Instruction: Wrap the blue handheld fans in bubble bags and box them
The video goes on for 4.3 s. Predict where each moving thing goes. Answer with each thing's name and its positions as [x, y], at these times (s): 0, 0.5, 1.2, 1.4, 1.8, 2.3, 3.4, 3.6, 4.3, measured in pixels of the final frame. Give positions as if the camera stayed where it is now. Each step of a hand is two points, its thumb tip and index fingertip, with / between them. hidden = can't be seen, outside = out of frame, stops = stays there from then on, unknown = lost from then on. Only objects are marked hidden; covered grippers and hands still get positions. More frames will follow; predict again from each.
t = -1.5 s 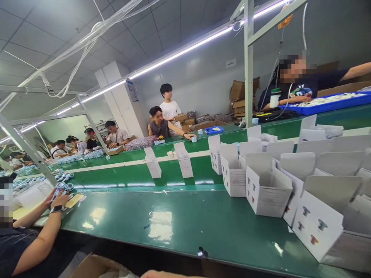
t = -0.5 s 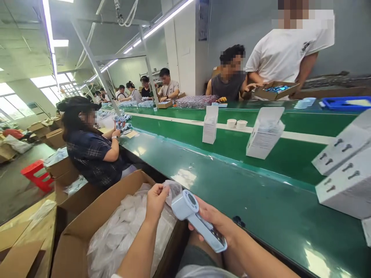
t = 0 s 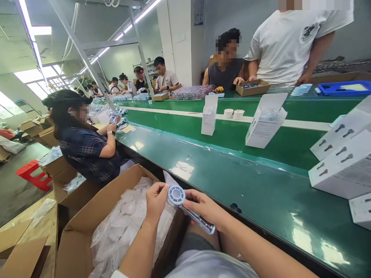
light blue handheld fan: [189, 208] [189, 209] [199, 206] [196, 179] [250, 171] [230, 152] [301, 135] [298, 142] [286, 146]
clear bubble bag: [170, 183] [172, 176] [185, 191] [194, 181] [254, 173] [232, 151] [301, 135] [299, 141] [289, 139]
small white product box: [336, 139] [336, 139] [336, 139] [336, 139] [336, 139] [315, 147] [268, 169] [266, 169] [263, 171]
left hand: [168, 185]/[170, 188] [164, 197]/[168, 198] [186, 199]/[182, 199] [183, 175]/[178, 173] [243, 165]/[231, 163] [217, 132]/[211, 135] [277, 127]/[275, 131] [289, 128]/[285, 134] [299, 140]/[279, 137]
right hand: [182, 202]/[179, 195] [185, 194]/[186, 194] [194, 188]/[203, 201] [212, 173]/[222, 186] [266, 148]/[260, 152] [325, 156]/[312, 128] [280, 167]/[283, 143] [275, 168]/[284, 145] [268, 167]/[278, 145]

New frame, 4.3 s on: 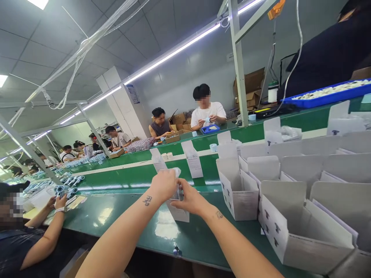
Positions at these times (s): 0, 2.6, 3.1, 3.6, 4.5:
left hand: [177, 179]/[173, 178] outside outside outside outside
right hand: [175, 203]/[175, 184] outside unknown

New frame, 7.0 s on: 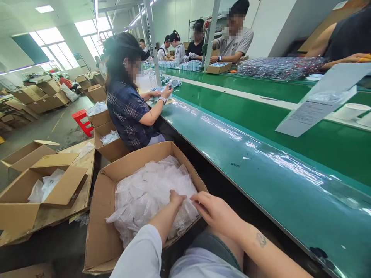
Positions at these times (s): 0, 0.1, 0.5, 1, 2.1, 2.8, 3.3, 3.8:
clear bubble bag: hidden hidden hidden hidden hidden [173, 203] [180, 187] [183, 191]
left hand: [183, 189]/[176, 184] [184, 193]/[178, 184] [166, 182]/[165, 180] [143, 178]/[146, 175] unknown
right hand: [198, 202]/[192, 202] [199, 205]/[193, 205] [201, 215]/[195, 210] [188, 191]/[185, 193] [177, 199]/[173, 192] [177, 183]/[183, 191] [179, 172]/[180, 167] [186, 204]/[179, 201]

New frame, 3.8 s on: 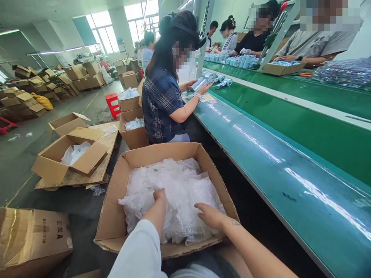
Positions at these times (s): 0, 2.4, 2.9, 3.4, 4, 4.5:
clear bubble bag: hidden [170, 182] [193, 194] [203, 201] stops
clear bubble bag: hidden hidden hidden hidden [166, 186] [193, 192]
left hand: [164, 179]/[165, 181] [170, 177]/[169, 184] [200, 201]/[197, 199] [189, 198]/[188, 193] [167, 193]/[164, 189] [176, 198]/[175, 189]
right hand: [203, 215]/[195, 208] [201, 228]/[194, 199] [214, 207]/[204, 198] [201, 216]/[201, 196] [199, 203]/[199, 203] [217, 184]/[222, 185]

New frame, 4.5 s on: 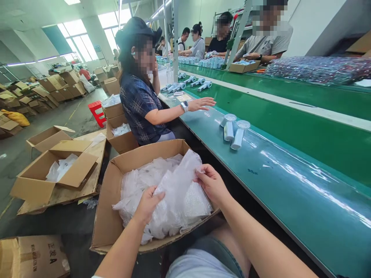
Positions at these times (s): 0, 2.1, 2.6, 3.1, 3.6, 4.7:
clear bubble bag: [177, 182] [186, 190] [228, 178] [311, 180] [357, 200] outside
light blue handheld fan: [239, 134] [239, 134] [239, 134] [239, 134] [239, 134] [318, 254]
left hand: [163, 190]/[163, 184] [182, 194]/[180, 186] [212, 184]/[206, 168] [273, 172]/[250, 153] [297, 146]/[279, 148] outside
right hand: [194, 171]/[200, 172] [188, 190]/[188, 185] [241, 174]/[229, 172] outside/[370, 178] [368, 218]/[352, 208] outside

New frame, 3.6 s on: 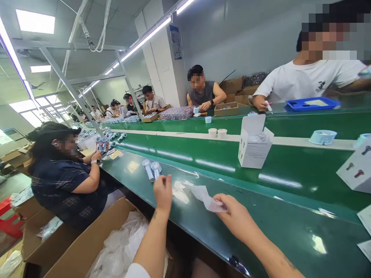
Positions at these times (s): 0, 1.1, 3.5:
clear bubble bag: [206, 198] [208, 192] [253, 220]
light blue handheld fan: [157, 170] [232, 249] [258, 214]
left hand: [173, 178]/[170, 182] [218, 217]/[222, 221] unknown
right hand: [212, 209]/[209, 205] [245, 252]/[233, 223] [236, 205]/[241, 196]

